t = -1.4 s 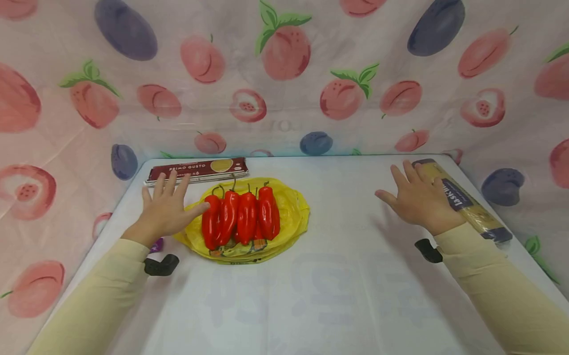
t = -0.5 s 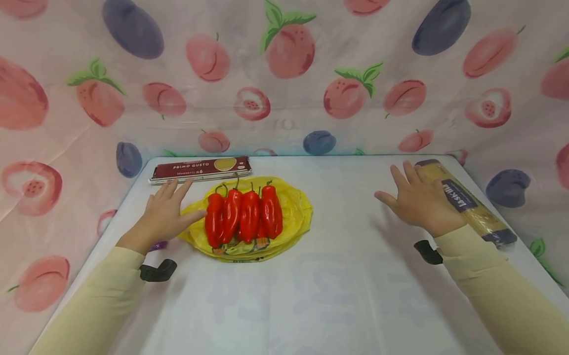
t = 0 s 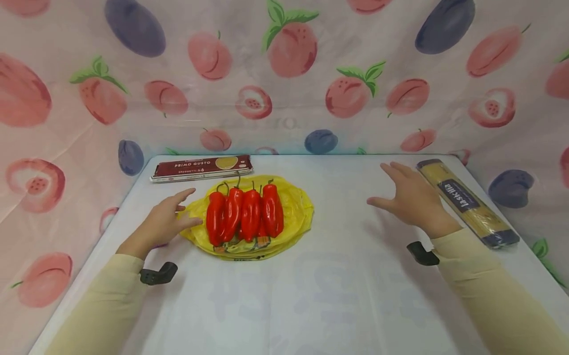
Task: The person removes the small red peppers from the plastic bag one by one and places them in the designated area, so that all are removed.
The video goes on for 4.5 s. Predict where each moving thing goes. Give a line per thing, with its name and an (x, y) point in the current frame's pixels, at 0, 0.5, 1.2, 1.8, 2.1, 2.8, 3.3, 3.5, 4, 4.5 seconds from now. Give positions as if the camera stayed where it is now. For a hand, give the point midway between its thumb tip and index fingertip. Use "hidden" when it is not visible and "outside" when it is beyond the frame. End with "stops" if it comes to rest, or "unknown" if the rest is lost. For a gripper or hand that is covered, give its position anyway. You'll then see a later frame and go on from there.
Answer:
red pepper: (272, 210) (272, 210) (272, 210) (272, 210) (270, 209) (269, 209) (270, 209) (271, 208) (288, 195) (321, 190)
left hand: (203, 204) (203, 213) (206, 217) (212, 215) stops
right hand: (376, 184) (342, 190) (301, 200) (271, 206) (267, 205) (265, 204) (269, 204) (271, 202) (286, 193) (322, 187)

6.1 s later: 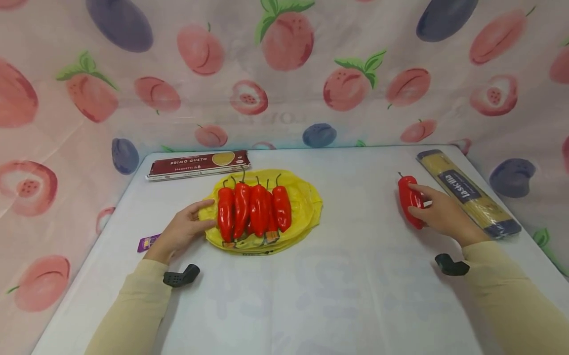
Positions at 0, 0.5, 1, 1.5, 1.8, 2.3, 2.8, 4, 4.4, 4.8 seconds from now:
red pepper: (411, 201) (414, 203) (418, 201) (423, 201) (425, 200) stops
right hand: (410, 198) (414, 199) (421, 198) (427, 199) (429, 199) (432, 196) (426, 183) (303, 192) (277, 198) (264, 203)

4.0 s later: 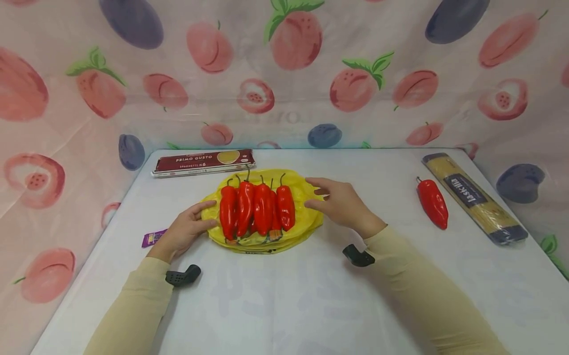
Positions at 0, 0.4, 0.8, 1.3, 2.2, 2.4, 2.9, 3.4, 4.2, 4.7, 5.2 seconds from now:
red pepper: (262, 209) (262, 209) (262, 209) (261, 209) (259, 209) (259, 209) (260, 210) (265, 208) (282, 196) (303, 190) (331, 189)
right hand: (307, 192) (281, 198) (268, 202) (262, 202) (254, 204) (254, 205) (254, 205) (260, 201) (277, 188) (297, 185) (327, 183)

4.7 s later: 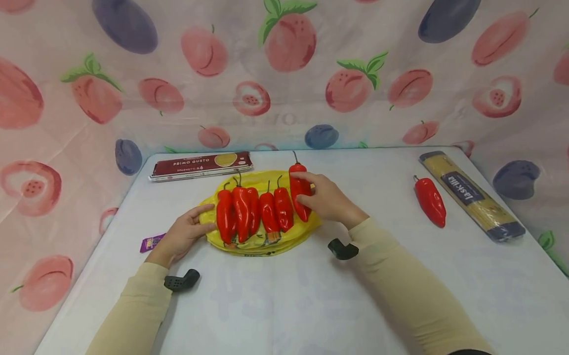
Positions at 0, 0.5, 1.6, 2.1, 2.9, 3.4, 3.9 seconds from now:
red pepper: (300, 191) (328, 189) (379, 200) (392, 204) (399, 202) stops
right hand: (294, 186) (324, 184) (374, 194) (388, 196) (397, 195) stops

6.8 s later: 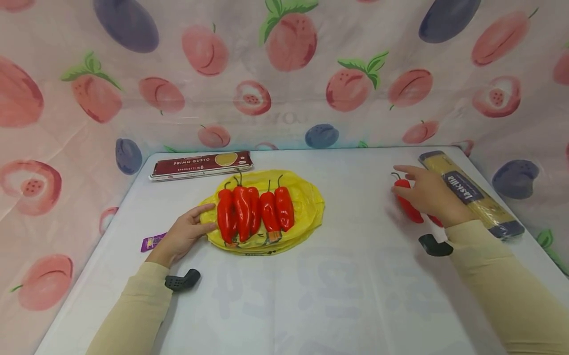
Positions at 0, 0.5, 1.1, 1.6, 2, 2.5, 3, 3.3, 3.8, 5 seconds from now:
long red pepper: (243, 212) (243, 212) (243, 212) (243, 212) (243, 212) (243, 212) (244, 213) (243, 211) (244, 211) (254, 205)
right hand: (393, 177) (360, 177) (317, 185) (288, 195) (261, 206) (242, 210) (240, 209) (238, 208) (239, 208) (247, 203)

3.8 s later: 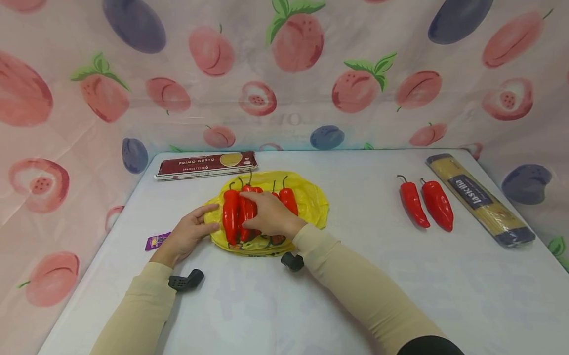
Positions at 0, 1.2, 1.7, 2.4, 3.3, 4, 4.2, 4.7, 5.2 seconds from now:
long red pepper: (248, 212) (258, 206) (275, 201) (318, 194) (370, 202) (382, 205) stops
right hand: (243, 209) (251, 204) (268, 198) (312, 190) (367, 199) (381, 201) (382, 201) (385, 200) (387, 196)

